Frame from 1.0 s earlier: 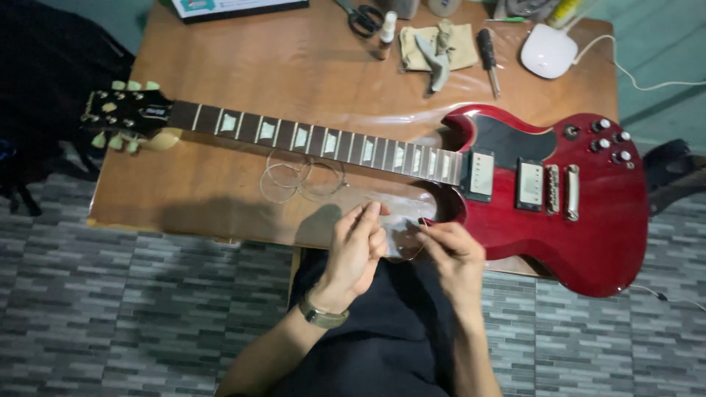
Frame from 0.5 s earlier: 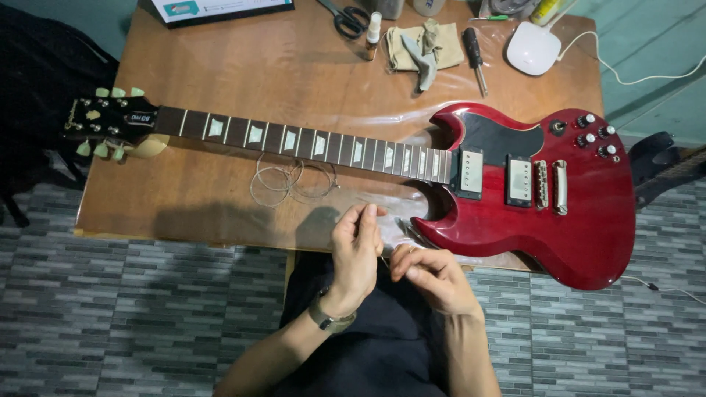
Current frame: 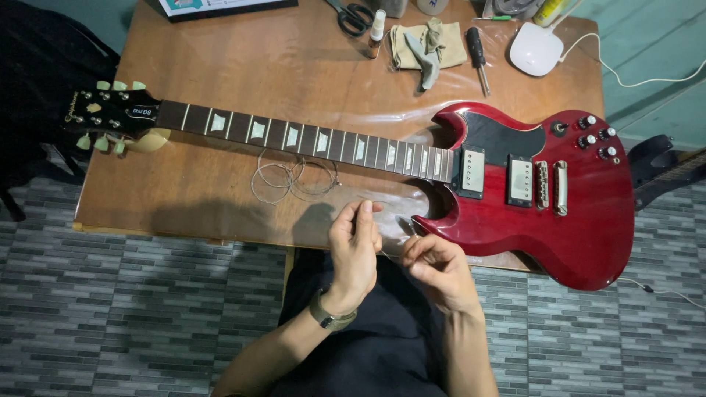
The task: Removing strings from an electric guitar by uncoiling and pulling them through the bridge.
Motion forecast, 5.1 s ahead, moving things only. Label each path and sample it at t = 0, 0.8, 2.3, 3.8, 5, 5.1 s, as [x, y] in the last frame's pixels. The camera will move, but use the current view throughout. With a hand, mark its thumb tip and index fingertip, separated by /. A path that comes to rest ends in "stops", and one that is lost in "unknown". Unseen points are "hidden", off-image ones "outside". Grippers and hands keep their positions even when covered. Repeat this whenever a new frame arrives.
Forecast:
coiled metal guitar string: [395, 236] [394, 235] [399, 250] [389, 250] stops
left hand: [366, 204]/[381, 208] [377, 210]/[390, 213] [409, 248]/[412, 247] [397, 222]/[399, 226] stops
right hand: [407, 269]/[408, 258] [407, 245]/[397, 248] [424, 236]/[424, 227] [410, 242]/[404, 233] [408, 235]/[407, 228] [405, 244]/[402, 238]

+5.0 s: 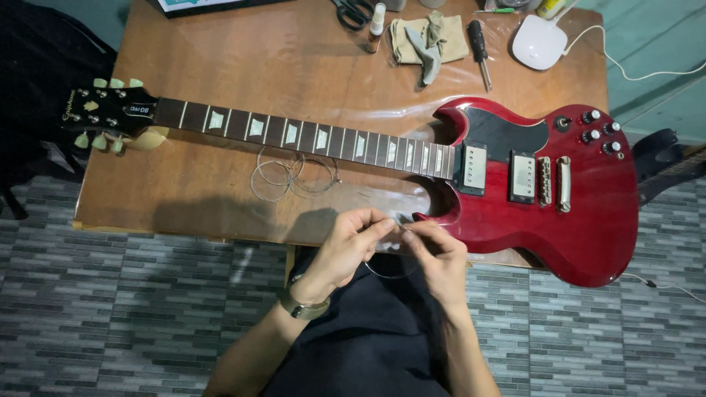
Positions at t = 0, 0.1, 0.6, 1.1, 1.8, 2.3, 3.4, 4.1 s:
coiled metal guitar string: [390, 250] [389, 246] [394, 238] [402, 238] [394, 243] [391, 247] [390, 256] [401, 250]
left hand: [396, 220]/[400, 229] [398, 218]/[399, 226] [386, 217]/[388, 215] [408, 227]/[415, 228] [394, 225]/[400, 225] [398, 236]/[402, 233] [396, 228]/[400, 238] [405, 234]/[407, 235]
right hand: [408, 233]/[407, 225] [405, 242]/[402, 236] [411, 241]/[412, 239] [425, 243]/[432, 218] [429, 231]/[429, 215] [420, 232]/[416, 227] [427, 228]/[428, 226] [432, 231]/[446, 226]

